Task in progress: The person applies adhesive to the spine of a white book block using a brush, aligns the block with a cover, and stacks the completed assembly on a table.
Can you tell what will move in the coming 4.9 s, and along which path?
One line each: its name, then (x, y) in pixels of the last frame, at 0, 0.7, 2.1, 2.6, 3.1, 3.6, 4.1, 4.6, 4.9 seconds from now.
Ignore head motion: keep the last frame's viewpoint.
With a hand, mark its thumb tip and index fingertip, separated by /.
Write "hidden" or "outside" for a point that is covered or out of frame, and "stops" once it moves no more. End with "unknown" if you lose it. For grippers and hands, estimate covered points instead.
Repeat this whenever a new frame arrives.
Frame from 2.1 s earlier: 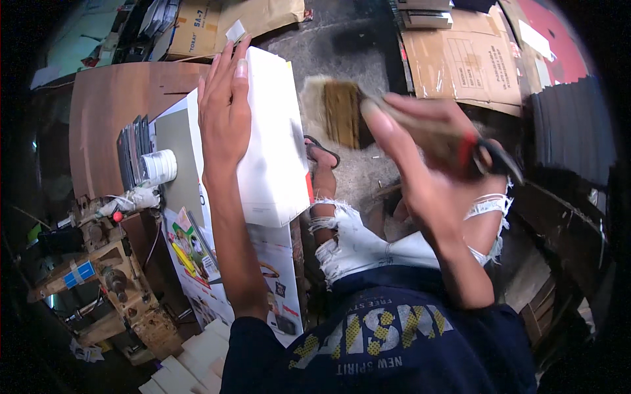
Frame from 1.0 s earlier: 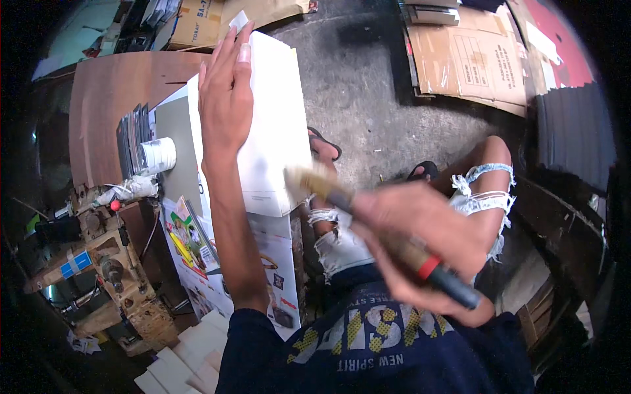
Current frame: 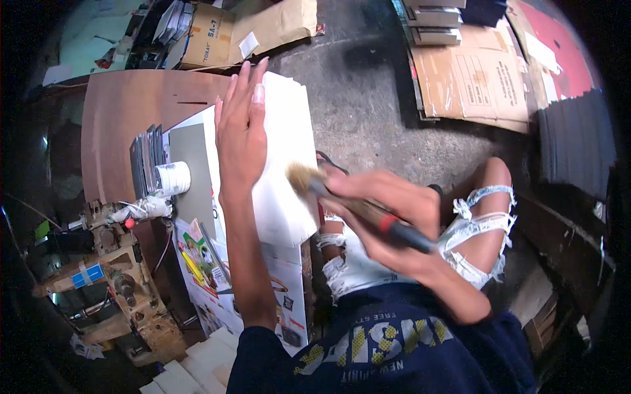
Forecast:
wide paintbrush: (347, 202) (366, 150) (360, 141) (378, 152) (458, 200) (488, 227) (487, 207) (445, 164) (414, 115)
right hand: (342, 203)/(341, 178) (378, 138)/(372, 132) (376, 132)/(370, 127) (386, 142)/(385, 137) (487, 201)/(485, 175) (518, 232)/(518, 204) (510, 210)/(511, 187) (465, 158)/(459, 144) (438, 111)/(427, 100)

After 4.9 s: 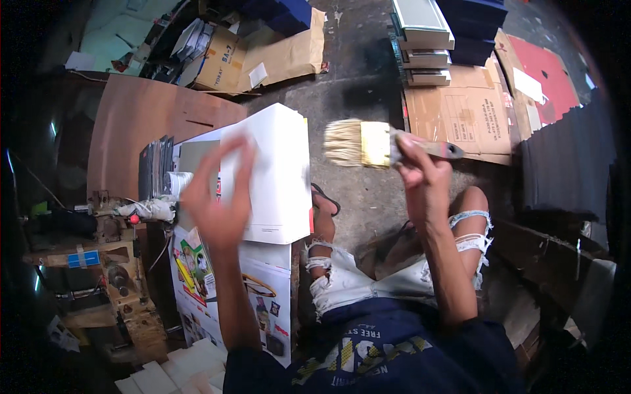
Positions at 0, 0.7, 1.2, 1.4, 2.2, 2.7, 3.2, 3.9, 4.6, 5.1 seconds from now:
wide paintbrush: (390, 146) (358, 128) (321, 163) (342, 134) (341, 190) (343, 195) (326, 225) (334, 72) (350, 78) (363, 134)
left hand: (258, 167)/(248, 148) (271, 119)/(276, 96) (271, 117)/(277, 95) unknown
right hand: (409, 141)/(402, 134) (363, 121)/(361, 116) (326, 158)/(327, 139) (336, 141)/(340, 124) (334, 177)/(337, 170) (334, 191)/(340, 182) (328, 225)/(329, 205) (336, 78)/(341, 67) (348, 72)/(359, 72) (336, 136)/(346, 129)

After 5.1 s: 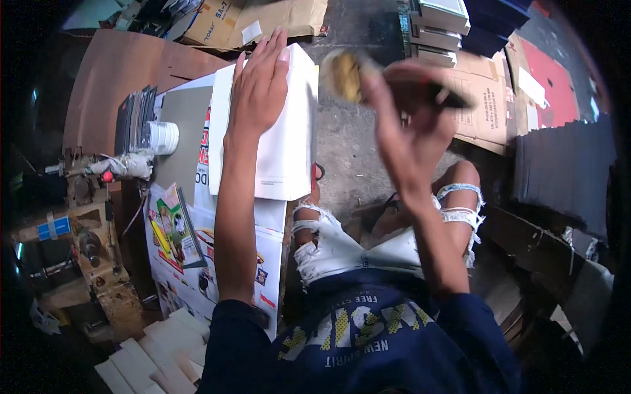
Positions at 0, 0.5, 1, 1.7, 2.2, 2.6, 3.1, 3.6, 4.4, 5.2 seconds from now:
wide paintbrush: (389, 87) (381, 140) (377, 154) (381, 207) (407, 43) (140, 115) (164, 110) (142, 139) stops
left hand: (281, 58)/(281, 32) (289, 52)/(286, 27) (297, 45)/(292, 22) (297, 46)/(284, 20) (186, 114)/(169, 111) (212, 143)/(204, 146) (225, 139)/(213, 136) (228, 136)/(216, 133) (231, 134)/(219, 133) (227, 130)/(210, 130)
right hand: (363, 81)/(375, 76) (351, 170)/(358, 156) (355, 176)/(366, 164) (355, 218)/(365, 211) (364, 69)/(376, 10) (129, 111)/(139, 94) (150, 120)/(157, 95) (53, 159)/(44, 162) (45, 155)/(33, 163) (59, 168)/(50, 175)

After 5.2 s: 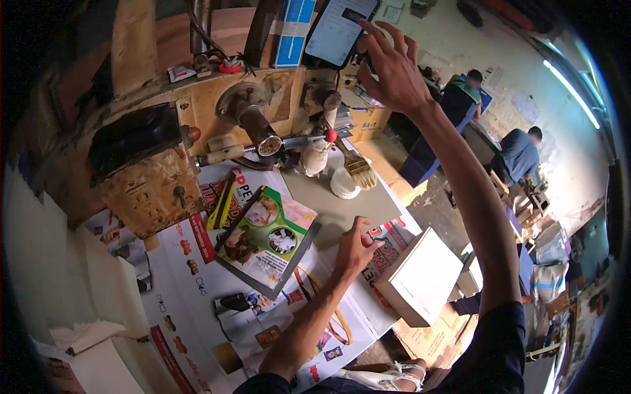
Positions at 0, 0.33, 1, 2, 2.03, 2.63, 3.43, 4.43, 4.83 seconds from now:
thick white book block: (420, 277) (420, 277) (420, 277) (420, 277) (420, 277) (420, 277) (420, 277) (421, 281) (425, 297)
green printed cover with grey board backing: (267, 237) (267, 237) (267, 237) (264, 234) (263, 235) (561, 311) (445, 282) (439, 281) (444, 297)
left hand: (378, 241)/(369, 225) (377, 239)/(367, 222) (380, 238)/(370, 227) (262, 238)/(234, 198) (259, 237)/(232, 196) (463, 258)/(485, 239) (426, 249)/(430, 226) (418, 233)/(411, 230) (416, 243)/(410, 238)
right hand: (364, 64)/(363, 47) (364, 51)/(362, 30) (366, 53)/(364, 36) (476, 257)/(485, 247) (475, 260)/(485, 251) (524, 274)/(503, 234) (450, 277)/(445, 282) (387, 323)/(391, 310) (409, 323)/(409, 317)

